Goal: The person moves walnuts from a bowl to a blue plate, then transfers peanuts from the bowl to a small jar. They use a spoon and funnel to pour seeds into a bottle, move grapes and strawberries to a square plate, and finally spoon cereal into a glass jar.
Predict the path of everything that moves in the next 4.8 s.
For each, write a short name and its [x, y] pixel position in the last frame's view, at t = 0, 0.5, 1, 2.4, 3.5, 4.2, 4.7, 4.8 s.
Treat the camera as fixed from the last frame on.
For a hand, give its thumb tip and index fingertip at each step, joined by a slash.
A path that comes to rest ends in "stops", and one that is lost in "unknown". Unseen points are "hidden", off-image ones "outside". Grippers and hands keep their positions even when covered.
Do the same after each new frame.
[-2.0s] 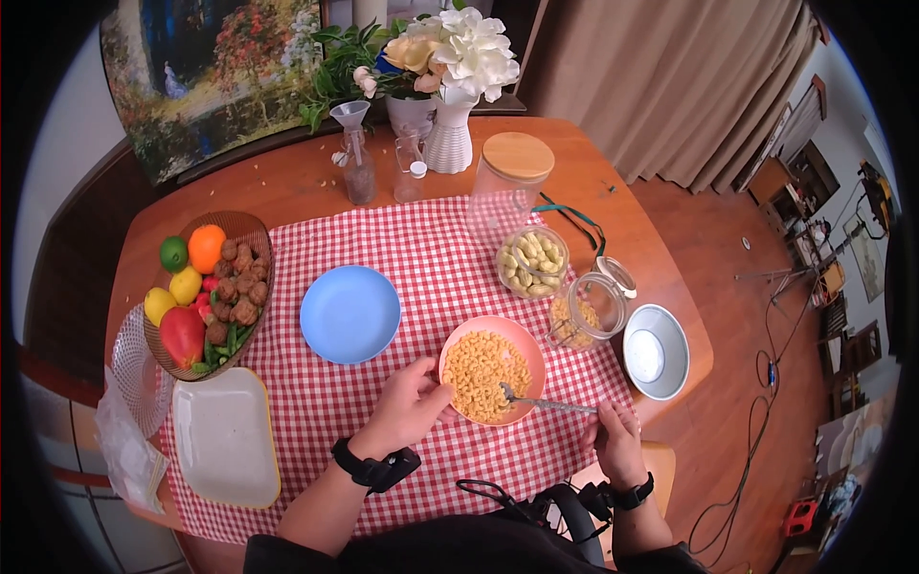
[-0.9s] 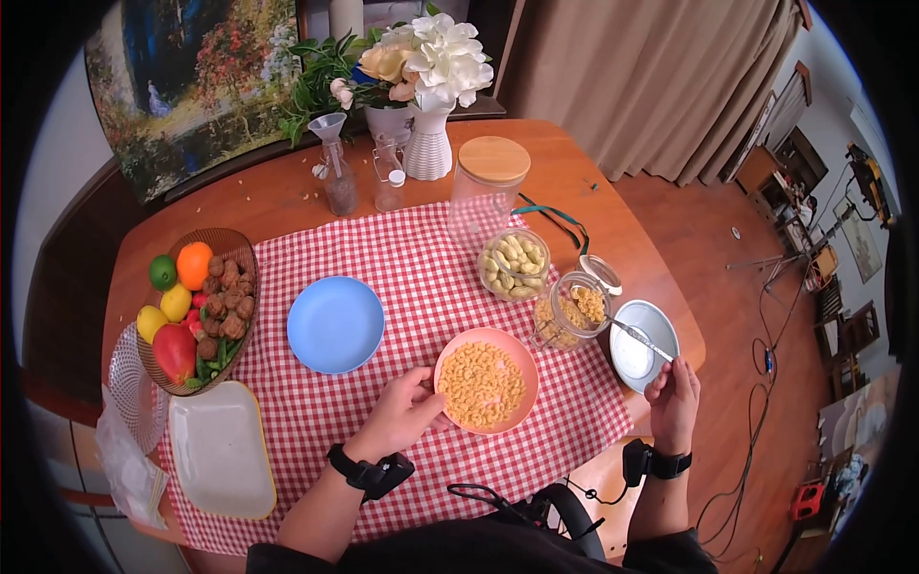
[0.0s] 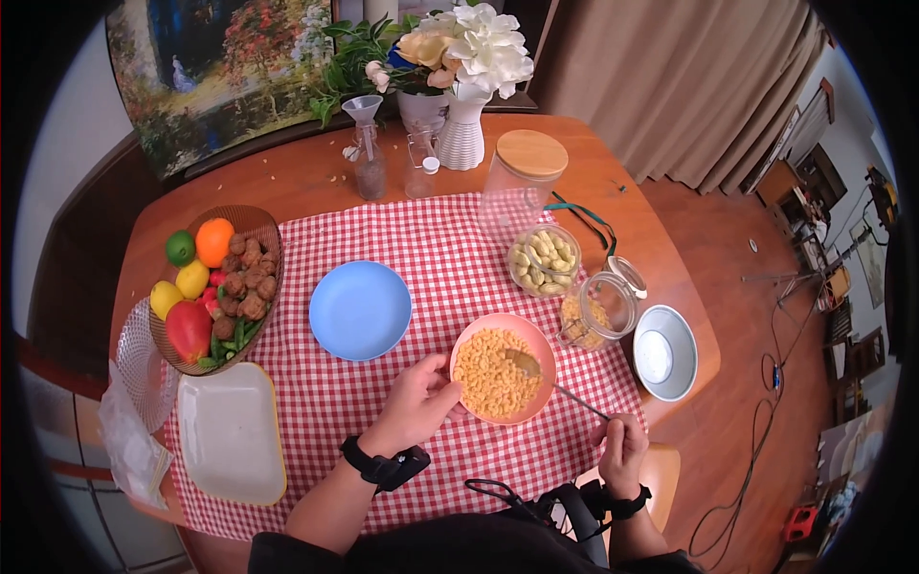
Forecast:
pink plate: [503, 369] [501, 367] [528, 363] [497, 366] [499, 359] [516, 365] stops
long metal spoon: [561, 389] [543, 398] [626, 363] [550, 385] [556, 382] [650, 324] [648, 340] [623, 366]
left hand: [461, 382]/[463, 366] [461, 382]/[461, 366] [485, 373]/[488, 363] [452, 378]/[456, 360] [455, 371]/[458, 357] [472, 374]/[476, 363] [468, 374]/[472, 357] [466, 374]/[470, 356]
right hand: [617, 418]/[606, 426] [607, 410]/[593, 425] [683, 387]/[668, 401] [625, 401]/[613, 412] [633, 388]/[622, 408] [708, 361]/[695, 373] [703, 385]/[689, 388] [687, 396]/[674, 398]

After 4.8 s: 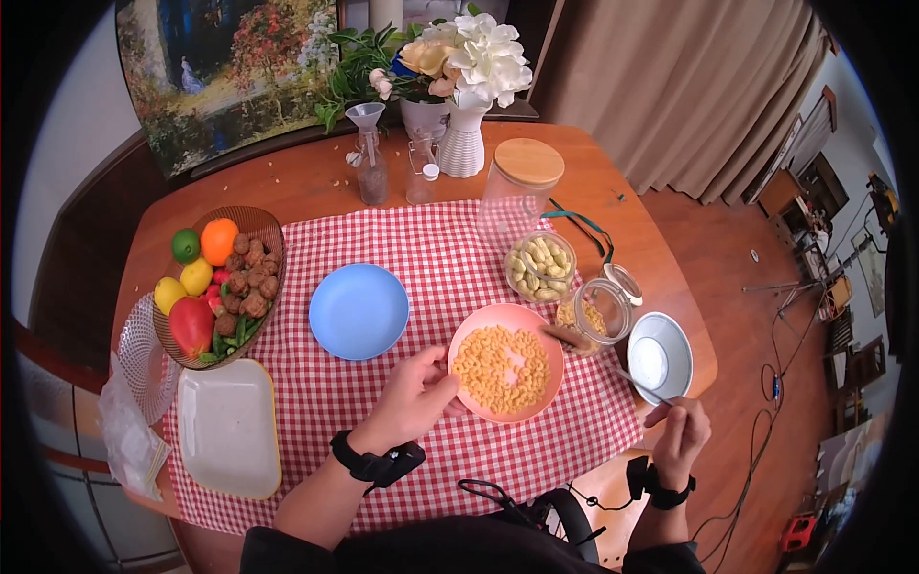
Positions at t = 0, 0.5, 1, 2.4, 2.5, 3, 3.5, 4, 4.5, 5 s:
pink plate: [505, 363] [488, 369] [481, 365] [501, 361] [500, 360] [503, 366] [496, 359] stops
long metal spoon: [615, 370] [565, 382] [528, 409] [637, 331] [639, 332] [576, 370] [532, 390] [554, 379] [638, 340] [643, 340]
left hand: [459, 375]/[464, 357] [444, 378]/[450, 364] [434, 375]/[441, 367] [454, 371]/[460, 360] [453, 371]/[459, 358] [457, 374]/[461, 362] [452, 369]/[454, 356] [450, 369]/[454, 356] [456, 369]/[460, 354] [453, 370]/[457, 348]
right hand: [678, 400]/[666, 402] [641, 408]/[631, 418] [603, 417]/[597, 437] [691, 370]/[675, 382] [688, 373]/[674, 383] [641, 414]/[630, 420] [601, 413]/[587, 428] [626, 397]/[612, 415] [691, 379]/[677, 392] [686, 392]/[674, 394]

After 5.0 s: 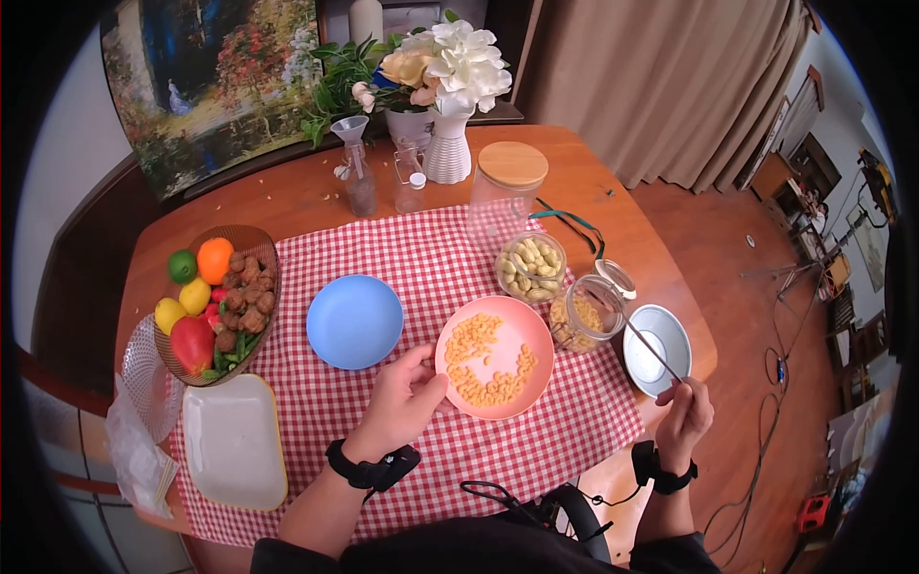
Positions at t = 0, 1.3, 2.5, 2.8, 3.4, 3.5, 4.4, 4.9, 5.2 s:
pink plate: [494, 357] [475, 368] [487, 357] [490, 359] [495, 373] [497, 374] [477, 370] [468, 347] [470, 346]
long metal spoon: [636, 333] [541, 396] [631, 328] [639, 323] [573, 361] [560, 362] [557, 394] [541, 376] [555, 358]
left hand: [447, 374]/[451, 352] [429, 373]/[438, 368] [438, 372]/[444, 358] [440, 373]/[446, 356] [445, 380]/[452, 363] [446, 383]/[455, 364] [434, 379]/[437, 364] [422, 370]/[423, 351] [421, 373]/[419, 351]
right hand: [683, 382]/[671, 385] [619, 394]/[614, 413] [688, 360]/[677, 378] [697, 355]/[685, 372] [655, 392]/[643, 399] [640, 388]/[628, 396] [628, 400]/[626, 419] [620, 391]/[611, 409] [630, 389]/[621, 397]

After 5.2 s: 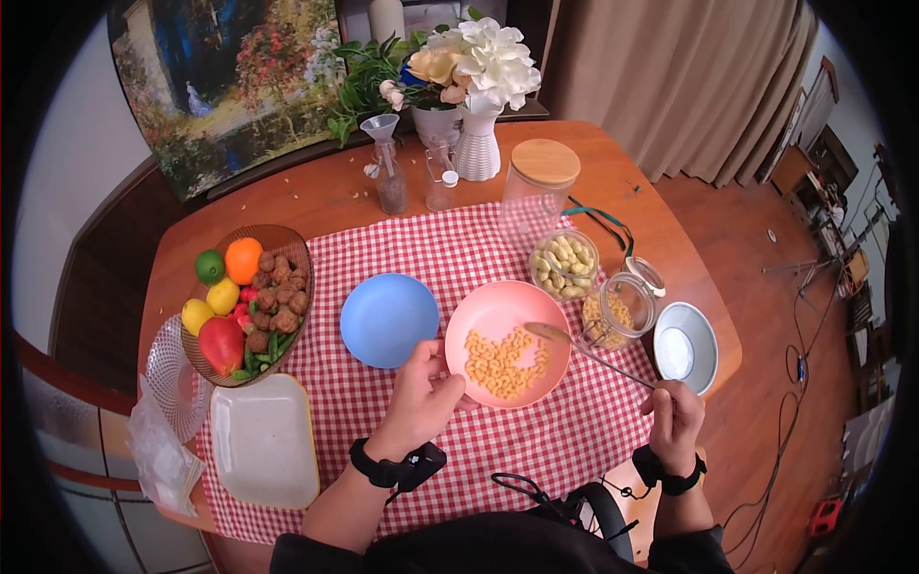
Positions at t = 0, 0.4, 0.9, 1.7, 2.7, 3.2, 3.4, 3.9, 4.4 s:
pink plate: [508, 344] [484, 333] [476, 336] [480, 351] [491, 344] [489, 346] [495, 358] [492, 389] [491, 396]
long metal spoon: [592, 356] [617, 365] [593, 345] [531, 395] [667, 316] [667, 320] [648, 337] [554, 365] [558, 397]
left hand: [460, 372]/[458, 350] [445, 368]/[436, 326] [448, 376]/[441, 332] [443, 370]/[450, 344] [451, 371]/[459, 340] [446, 372]/[453, 339] [445, 372]/[458, 343] [433, 384]/[458, 364] [429, 390]/[453, 376]
right hand: [663, 387]/[654, 395] [692, 378]/[677, 397] [669, 376]/[655, 389] [612, 402]/[605, 421] [723, 351]/[710, 367] [717, 360]/[706, 371] [714, 376]/[700, 384] [645, 373]/[634, 384] [646, 385]/[634, 395]

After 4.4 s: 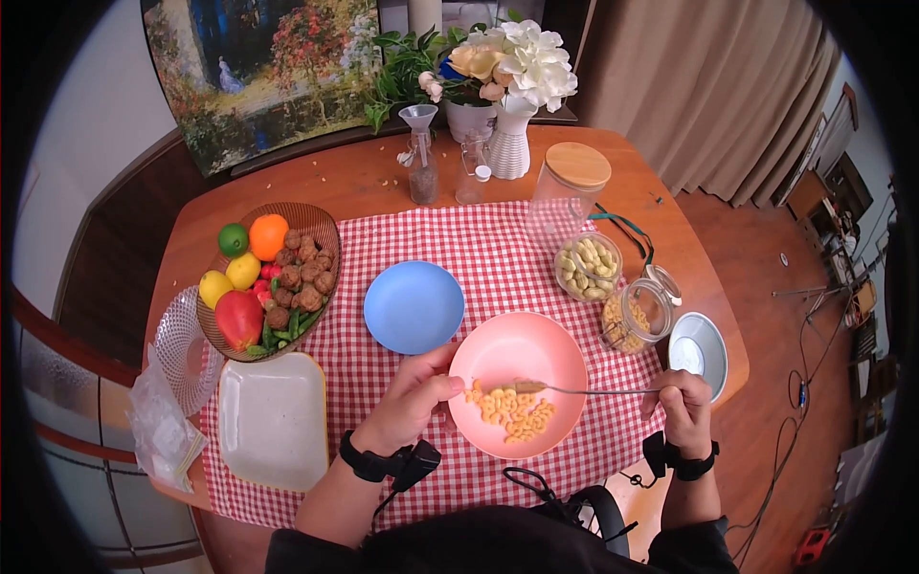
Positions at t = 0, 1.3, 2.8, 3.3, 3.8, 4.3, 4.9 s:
pink plate: [518, 385] [506, 378] [499, 408] [492, 427] [497, 441] [486, 438] [477, 423]
long metal spoon: [580, 392] [562, 402] [585, 371] [579, 383] [554, 426] [584, 413] [558, 448]
left hand: [459, 375]/[482, 363] [446, 372]/[470, 350] [447, 367]/[480, 368] [445, 379]/[481, 371] [449, 392]/[488, 384] [442, 391]/[481, 380] [428, 372]/[465, 364]
right hand: [665, 384]/[652, 394] [647, 380]/[643, 408] [668, 384]/[667, 388] [689, 387]/[677, 388] [660, 402]/[653, 408] [685, 400]/[679, 407] [655, 417]/[652, 433]

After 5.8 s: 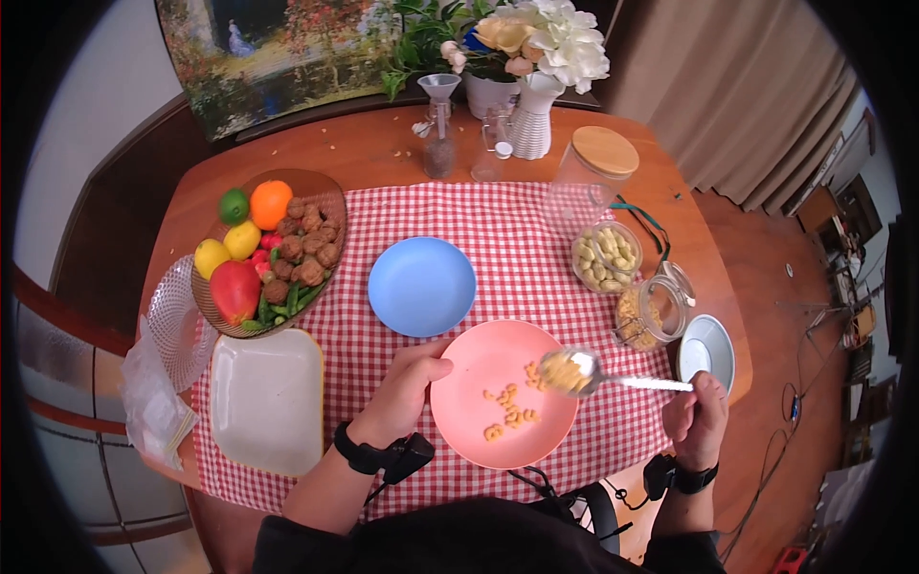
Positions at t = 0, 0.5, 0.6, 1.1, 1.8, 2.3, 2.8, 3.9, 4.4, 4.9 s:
pink plate: [505, 395] [516, 383] [519, 380] [515, 394] [503, 392] [497, 393] [495, 401] [498, 394] [505, 388] [581, 336]
long metal spoon: [620, 380] [713, 331] [705, 334] [628, 394] [618, 405] [596, 425] [592, 424] [552, 435] [645, 367] [719, 335]
left hand: [444, 362]/[477, 349] [454, 353]/[490, 337] [456, 351]/[491, 334] [458, 356]/[494, 351] [440, 354]/[479, 334] [434, 354]/[474, 334] [431, 358]/[474, 340] [441, 354]/[473, 345] [443, 353]/[478, 338] [533, 295]/[551, 304]
right hand: [706, 376]/[692, 406] [757, 378]/[742, 387] [747, 380]/[732, 386] [707, 432]/[699, 426] [694, 450]/[704, 447] [698, 450]/[701, 450] [702, 420]/[697, 420] [650, 405]/[646, 434] [730, 368]/[714, 397] [767, 369]/[753, 383]

